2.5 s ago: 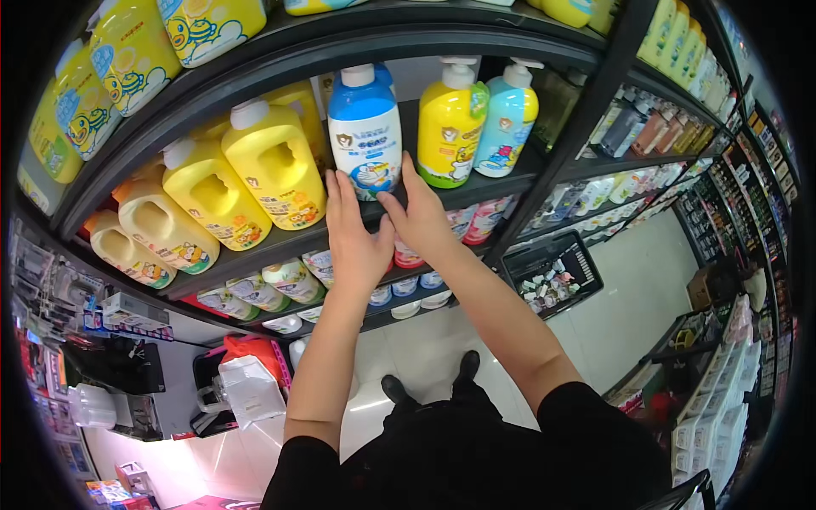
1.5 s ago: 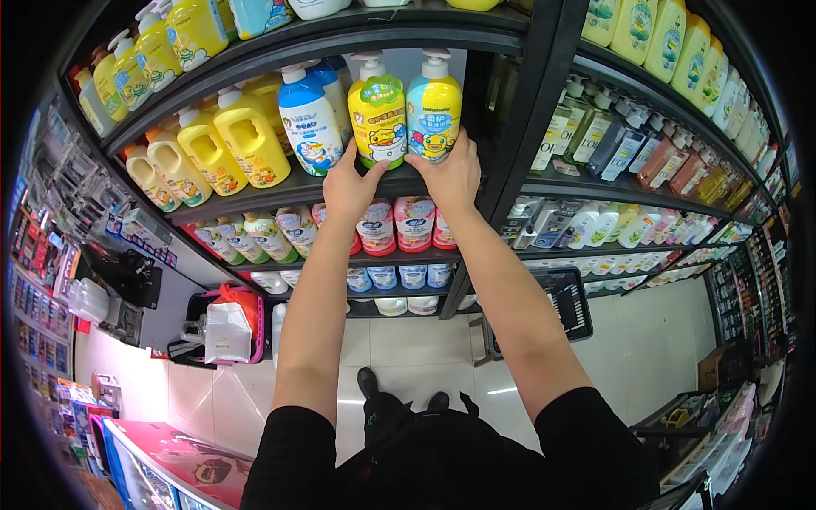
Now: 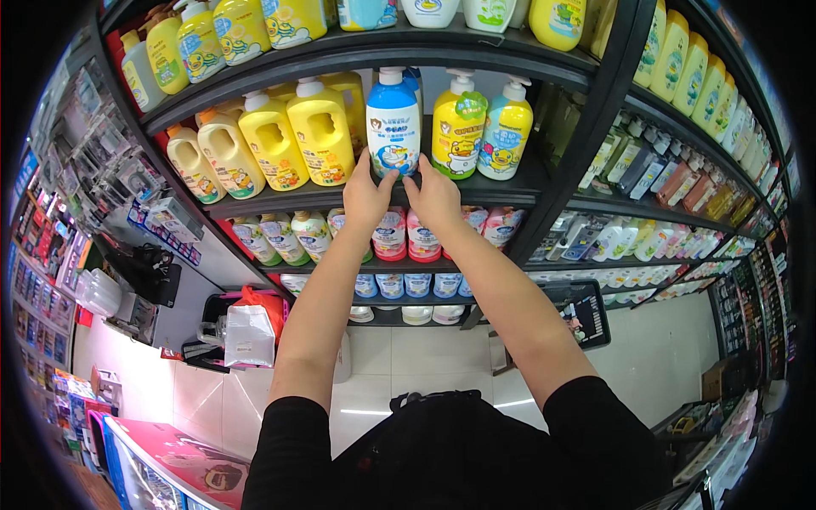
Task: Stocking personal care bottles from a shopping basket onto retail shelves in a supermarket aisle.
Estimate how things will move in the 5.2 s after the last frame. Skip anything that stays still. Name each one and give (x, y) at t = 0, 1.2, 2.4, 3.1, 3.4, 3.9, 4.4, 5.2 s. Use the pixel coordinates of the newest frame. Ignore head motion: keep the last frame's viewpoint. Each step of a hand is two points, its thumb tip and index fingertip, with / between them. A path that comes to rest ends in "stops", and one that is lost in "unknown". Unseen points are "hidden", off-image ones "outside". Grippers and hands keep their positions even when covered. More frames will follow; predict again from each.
green L'Oreal pump bottle: hidden (527, 337) (529, 326) (555, 302) (591, 276) (632, 303) (647, 264) (633, 177)
green L'Oreal pump bottle: hidden (530, 327) (540, 326) (540, 320) (598, 289) (645, 302) (644, 286) (641, 181)
left hand: (397, 174)/(374, 149) (523, 347)/(518, 345) (525, 330)/(523, 323) (543, 305)/(540, 299) (563, 264)/(558, 258) (626, 253)/(627, 259) (628, 221)/(626, 221) (626, 155)/(617, 144)
right hand: (407, 181)/(422, 157) (552, 360)/(552, 357) (540, 323)/(541, 323) (542, 321)/(542, 314) (605, 285)/(606, 280) (662, 270)/(657, 272) (664, 249)/(659, 252) (640, 164)/(646, 155)

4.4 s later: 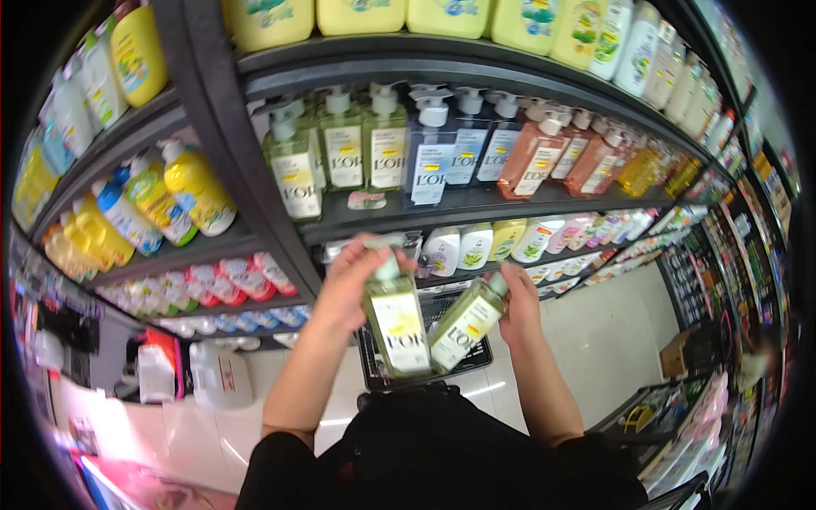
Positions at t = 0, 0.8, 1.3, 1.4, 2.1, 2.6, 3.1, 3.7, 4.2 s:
green L'Oreal pump bottle: (396, 321) (341, 191) (337, 185) (338, 183) (344, 166) stops
green L'Oreal pump bottle: (467, 324) (389, 184) (385, 175) (385, 174) (392, 158) stops
left hand: (382, 249)/(386, 247) (349, 152)/(335, 140) (351, 142)/(317, 98) (349, 147)/(325, 103) (357, 202)/(341, 170) (343, 239)/(308, 205) (297, 157)/(303, 123) (294, 187)/(306, 142) (353, 258)/(348, 208)
right hand: (507, 265)/(501, 268) (374, 158)/(397, 137) (376, 151)/(371, 128) (376, 157)/(366, 134) (376, 239)/(373, 203) (340, 198)/(344, 153) (326, 191)/(338, 138) (342, 210)/(341, 170) (371, 249)/(371, 209)

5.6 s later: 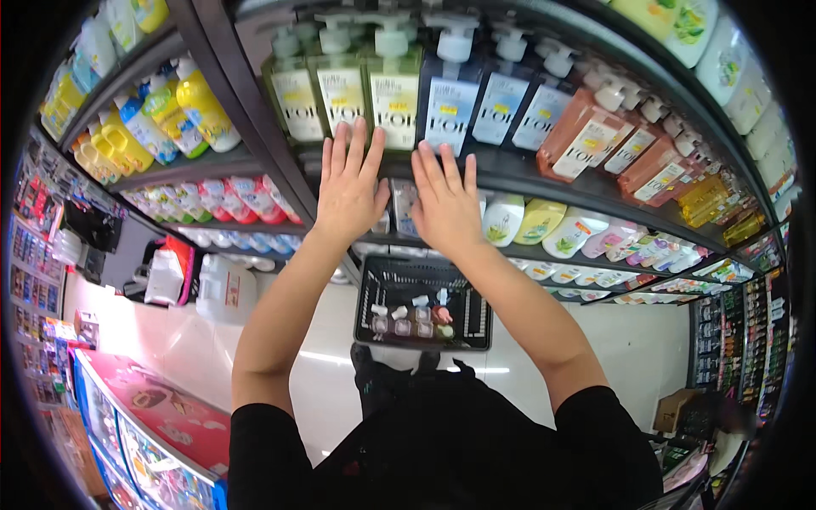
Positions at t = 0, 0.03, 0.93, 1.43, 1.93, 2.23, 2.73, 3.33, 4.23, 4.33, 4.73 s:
blue L'Oreal pump bottle: (421, 306) (421, 306) (421, 306) (421, 306) (421, 306) (423, 304) (408, 297) (399, 290) (514, 125) (513, 121) (505, 117)
blue L'Oreal pump bottle: (441, 300) (441, 300) (441, 300) (441, 300) (441, 300) (441, 299) (458, 287) (500, 297) (575, 151) (570, 140) (555, 127)
left hand: (383, 175)/(378, 122) (382, 187)/(379, 134) (379, 346)/(376, 336) (385, 342)/(385, 332) (388, 313)/(388, 295) (421, 309)/(420, 298) (411, 296)/(412, 285) (416, 249)/(406, 240) (548, 79)/(529, 55) (542, 80)/(523, 56) (528, 66)/(514, 38)
right hand: (419, 199)/(415, 152) (423, 203)/(418, 158) (450, 344)/(459, 329) (442, 336)/(452, 324) (443, 306)/(449, 295) (438, 301)/(445, 289) (465, 290)/(469, 284) (523, 296)/(529, 274) (577, 85)/(570, 91) (572, 76)/(565, 82) (553, 64)/(556, 51)

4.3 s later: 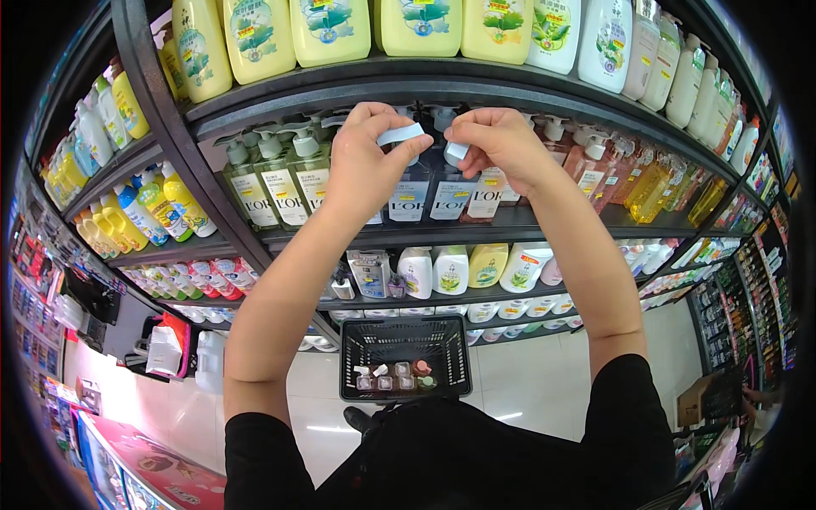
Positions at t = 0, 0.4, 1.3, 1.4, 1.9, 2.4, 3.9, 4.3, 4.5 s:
left hand: (423, 144)/(408, 128) (415, 134)/(400, 113) (413, 162)/(403, 105) (408, 161)/(401, 108) (430, 246)/(453, 211) (433, 242)/(453, 197) (376, 245)/(355, 206) (370, 249)/(355, 209) (364, 267)/(360, 226)
right hand: (444, 133)/(447, 138) (436, 125)/(443, 111) (441, 129)/(450, 110) (436, 128)/(448, 110) (423, 127)/(450, 112) (439, 141)/(477, 105) (449, 228)/(482, 189) (431, 261)/(439, 221) (423, 288)/(428, 252)

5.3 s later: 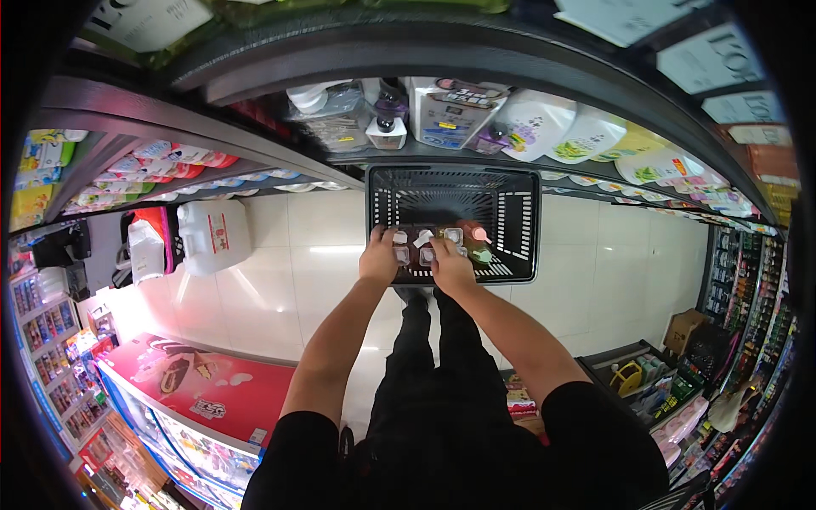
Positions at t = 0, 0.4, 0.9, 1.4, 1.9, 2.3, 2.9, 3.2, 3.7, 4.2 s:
peach L'Oreal pump bottle: (398, 238) (398, 242) (387, 225) (467, 315) (654, 393) hidden hidden hidden hidden hidden
peach L'Oreal pump bottle: (422, 240) (422, 243) (435, 220) (566, 284) (657, 327) (773, 280) hidden hidden hidden hidden
left hand: (391, 248)/(391, 235) (392, 244)/(391, 238) (384, 229)/(386, 209) (437, 201)/(437, 181) (668, 264)/(663, 248) unknown
right hand: (433, 263)/(432, 241) (426, 243)/(421, 229) (455, 213)/(456, 195) (653, 244)/(634, 227) (715, 272)/(696, 267) unknown

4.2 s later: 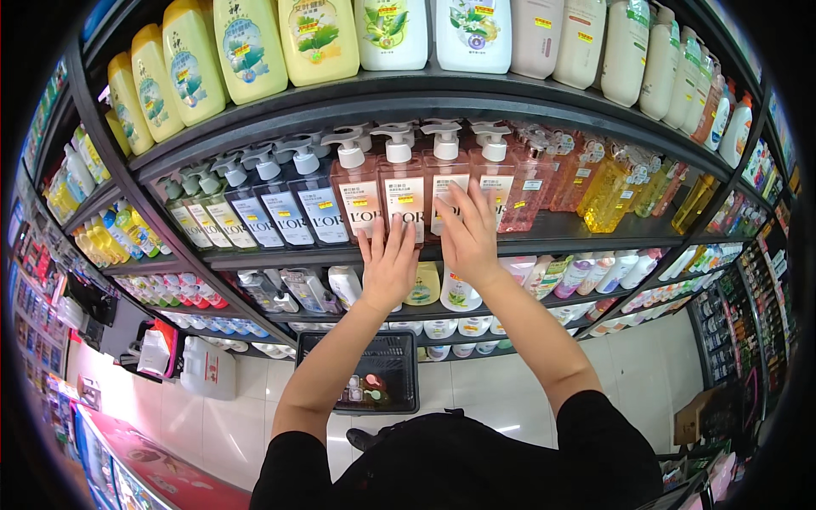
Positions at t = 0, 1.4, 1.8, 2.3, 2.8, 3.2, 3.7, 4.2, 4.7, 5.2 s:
textured clear pink bottle: (325, 393) (325, 393) (325, 393) (325, 393) (325, 393) (324, 395) (317, 397) (299, 363) (378, 385) (438, 403)
textured clear pink bottle: (356, 395) (356, 395) (356, 395) (356, 395) (356, 395) (346, 399) (337, 397) (367, 361) (445, 397) (491, 418)
left hand: (414, 253)/(411, 223) (411, 232)/(399, 198) (420, 278)/(412, 240) (326, 423)/(321, 405) (319, 408)/(316, 396) (324, 402)/(328, 391) (316, 406)/(316, 394) (286, 349)/(281, 336) (351, 321)/(361, 334) (433, 333)/(437, 346)
right hand: (448, 224)/(439, 200) (490, 208)/(552, 179) (490, 212)/(556, 183) (469, 333)/(479, 316) (364, 409)/(365, 405) (349, 407)/(345, 393) (345, 402)/(341, 389) (385, 337)/(384, 316) (446, 333)/(433, 342) (499, 392)/(478, 389)

